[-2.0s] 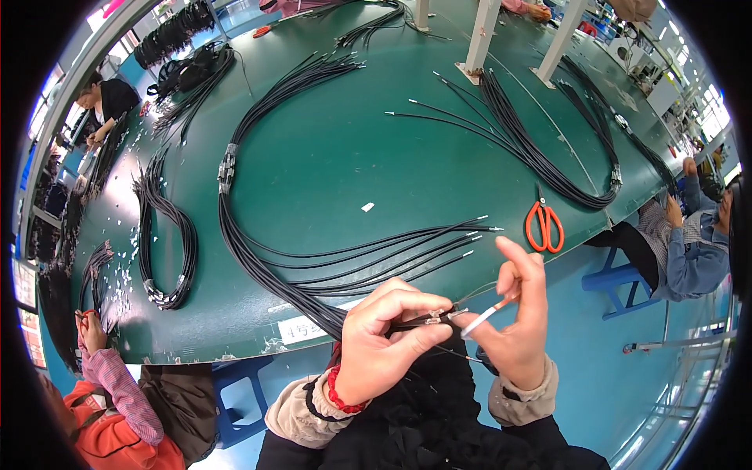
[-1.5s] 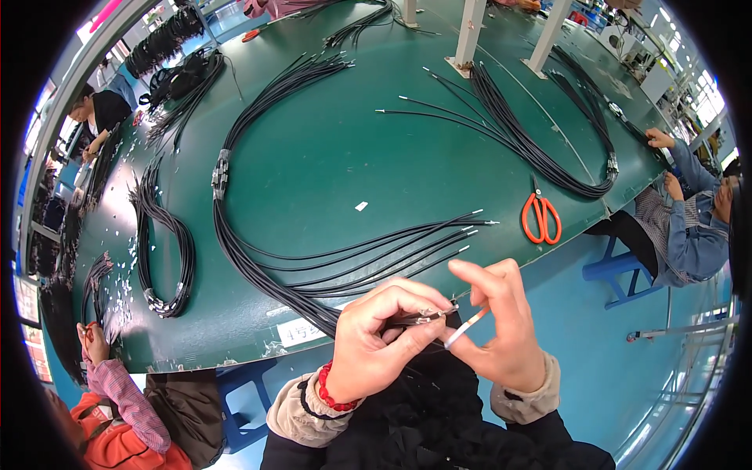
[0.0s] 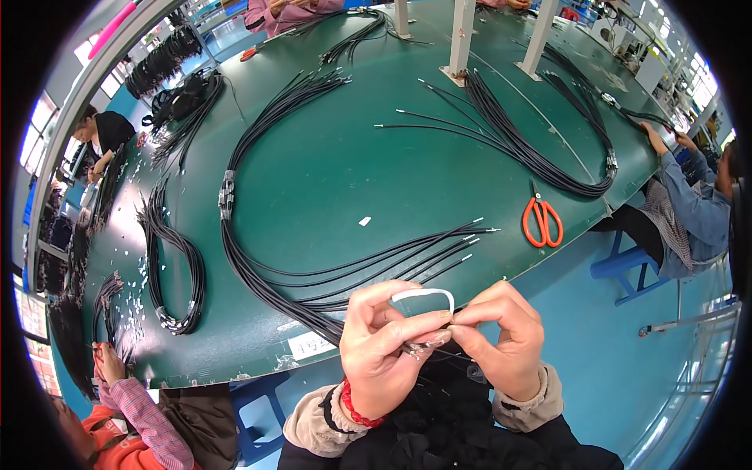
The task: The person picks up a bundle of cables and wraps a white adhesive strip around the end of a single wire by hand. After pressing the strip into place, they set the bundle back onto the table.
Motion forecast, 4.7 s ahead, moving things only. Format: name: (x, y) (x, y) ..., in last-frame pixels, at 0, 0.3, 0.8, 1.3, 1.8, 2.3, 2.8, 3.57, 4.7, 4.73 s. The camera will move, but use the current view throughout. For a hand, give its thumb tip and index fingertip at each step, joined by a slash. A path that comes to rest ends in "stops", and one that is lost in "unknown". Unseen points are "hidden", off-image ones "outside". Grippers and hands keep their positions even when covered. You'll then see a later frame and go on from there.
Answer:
long black cable bundle with metal tips: (227, 196) (230, 195) (236, 193) (239, 185) (190, 192) (185, 120) (290, 16) (171, 73) outside outside
white adhesive strip: (428, 291) (441, 296) (442, 284) (471, 294) hidden hidden hidden hidden hidden hidden
left hand: (446, 332)/(438, 316) (454, 337)/(446, 319) (457, 340)/(450, 327) (461, 340)/(455, 323) (435, 349)/(424, 329) (500, 337)/(481, 330) (564, 315)/(564, 304) (516, 358)/(504, 353) (602, 344)/(601, 340) (599, 338)/(598, 334)
right hand: (451, 329)/(461, 318) (451, 334)/(463, 315) (454, 335)/(456, 310) (472, 333)/(474, 317) (459, 349)/(469, 338) (539, 322)/(546, 307) (614, 292)/(629, 273) (594, 349)/(613, 334) (655, 346)/(669, 328) (651, 342)/(665, 324)

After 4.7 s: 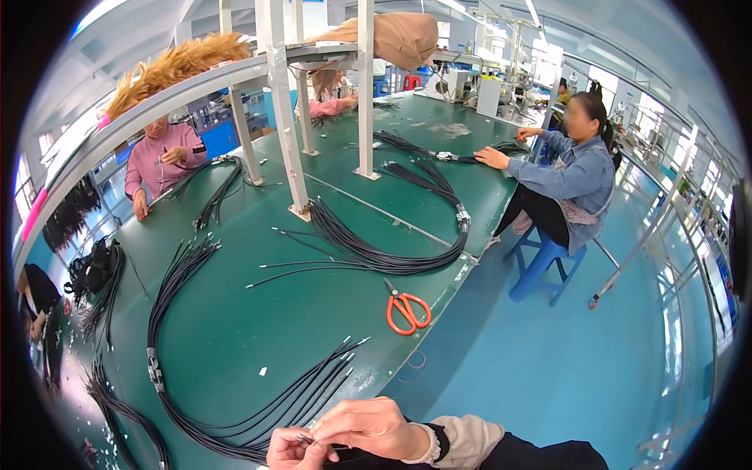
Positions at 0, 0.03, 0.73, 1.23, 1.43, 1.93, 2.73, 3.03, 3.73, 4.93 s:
long black cable bundle with metal tips: (154, 370) (154, 369) (147, 386) (149, 389) (149, 388) (153, 389) (156, 390) stops
left hand: (319, 437)/(305, 437) (316, 435)/(303, 434) (260, 437)/(251, 428) (261, 437)/(251, 428) (265, 437)/(254, 430) (267, 435)/(257, 429) (271, 440)/(268, 433) (273, 435)/(262, 429) (274, 435)/(264, 429) (277, 436)/(270, 430)
right hand: (327, 439)/(319, 432) (324, 437)/(317, 429) (265, 434)/(267, 428) (262, 432)/(264, 428) (264, 432)/(266, 427) (266, 430)/(269, 427) (267, 432)/(269, 424) (270, 434)/(271, 428) stops

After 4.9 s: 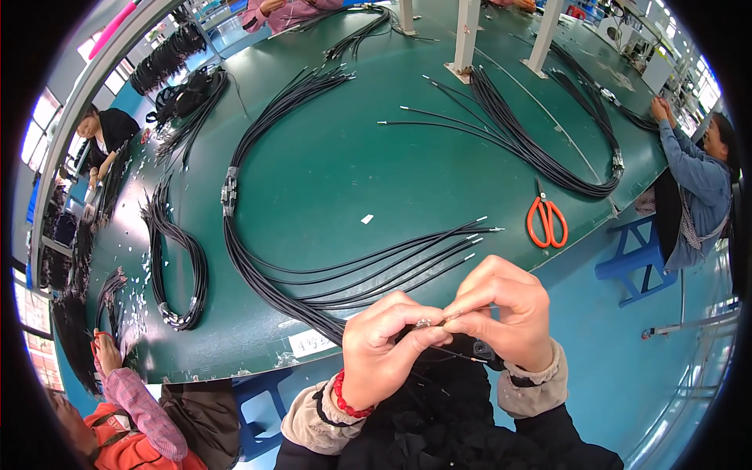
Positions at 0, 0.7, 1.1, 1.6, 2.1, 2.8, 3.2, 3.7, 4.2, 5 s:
long black cable bundle with metal tips: (229, 192) (227, 197) (223, 195) (220, 199) (208, 203) stops
white adhesive strip: hidden hidden hidden hidden (482, 340) (498, 340) (482, 341) (473, 348) (461, 336) (442, 344)
left hand: (438, 328)/(437, 316) (431, 325)/(427, 316) (433, 329)/(433, 322) (431, 344)/(433, 337) (419, 331)/(421, 311) (430, 350)/(409, 339) (428, 350)/(404, 340) (427, 348)/(409, 340) (425, 336)/(411, 324) (422, 340)/(412, 325)
right hand: (448, 324)/(454, 311) (437, 326)/(454, 315) (436, 325)/(447, 314) (435, 333)/(434, 319) (424, 350)/(438, 331) (427, 350)/(435, 325) (420, 348)/(425, 330) (424, 370)/(430, 324) (438, 371)/(444, 322) (426, 361)/(451, 336)

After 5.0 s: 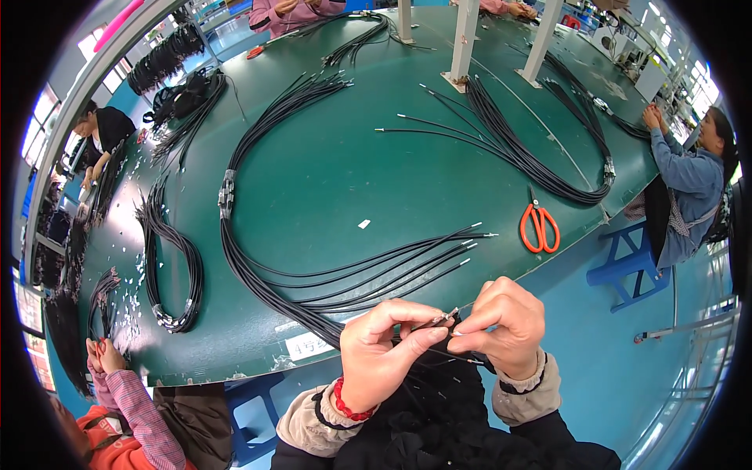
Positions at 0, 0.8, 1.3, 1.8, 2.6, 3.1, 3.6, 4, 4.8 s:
long black cable bundle with metal tips: (227, 194) (222, 197) (226, 196) (228, 194) (232, 166) (242, 145) (224, 152) (209, 165) (187, 187)
white adhesive strip: (456, 334) hidden hidden (471, 348) (499, 346) (516, 345) hidden hidden (426, 378)
left hand: (436, 332)/(428, 317) (434, 336)/(426, 322) (438, 333)/(433, 320) (445, 339)/(441, 326) (454, 323)/(454, 315) (468, 316)/(466, 296) (441, 310)/(438, 300) (429, 311)/(416, 295) (408, 330)/(395, 324)
right hand: (441, 350)/(464, 326) (437, 338)/(459, 320) (445, 334)/(462, 313) (447, 330)/(456, 317) (467, 318)/(480, 303) (485, 305)/(493, 291) (458, 306)/(476, 292) (438, 311)/(459, 295) (416, 345)/(436, 333)

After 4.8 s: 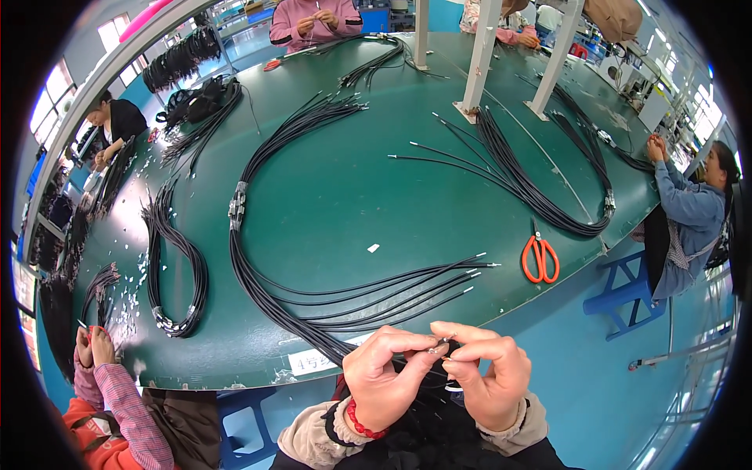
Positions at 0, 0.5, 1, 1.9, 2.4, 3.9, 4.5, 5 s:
long black cable bundle with metal tips: (237, 206) (237, 205) (241, 151) (261, 206) (253, 205) stops
white adhesive strip: (454, 387) (442, 394) (562, 397) hidden hidden (481, 374) (467, 371) (457, 371)
left hand: (434, 348)/(426, 342) (437, 345)/(424, 337) (493, 367)/(490, 361) (451, 344)/(447, 327) (438, 338)/(433, 328) (452, 350)/(456, 341) (444, 358)/(442, 347) (438, 353)/(430, 345)
right hand: (446, 360)/(462, 349) (428, 369)/(447, 363) (552, 355)/(568, 342) (466, 343)/(477, 332) (453, 331)/(461, 323) (462, 344)/(475, 337) (447, 354)/(463, 339) (441, 348)/(452, 341)

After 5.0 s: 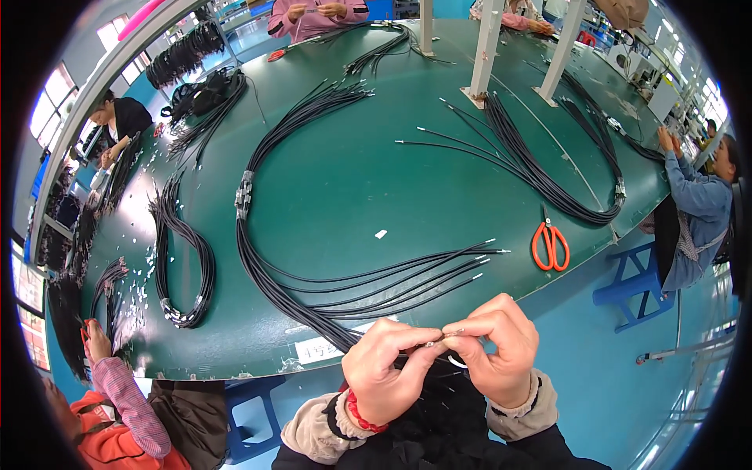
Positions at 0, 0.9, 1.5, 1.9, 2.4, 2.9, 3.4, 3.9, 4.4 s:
long black cable bundle with metal tips: (244, 195) (226, 207) (219, 216) (222, 216) (235, 219) (229, 228) (226, 206) (261, 147) (303, 193)
white adhesive strip: (457, 363) hidden hidden hidden hidden (450, 383) (499, 350) (583, 375) (548, 309)
left hand: (438, 344)/(429, 335) (435, 359)/(427, 349) (429, 364)/(424, 355) (435, 379)/(432, 369) (425, 351)/(417, 343) (429, 379)/(425, 373) (453, 382)/(445, 378) (522, 349)/(525, 344) (466, 316)/(467, 308)
right hand: (440, 338)/(451, 331) (433, 360)/(445, 346) (440, 369)/(461, 359) (437, 378)/(446, 361) (430, 353)/(435, 339) (429, 374)/(438, 363) (460, 367)/(467, 358) (545, 390)/(551, 374) (516, 329)/(512, 306)

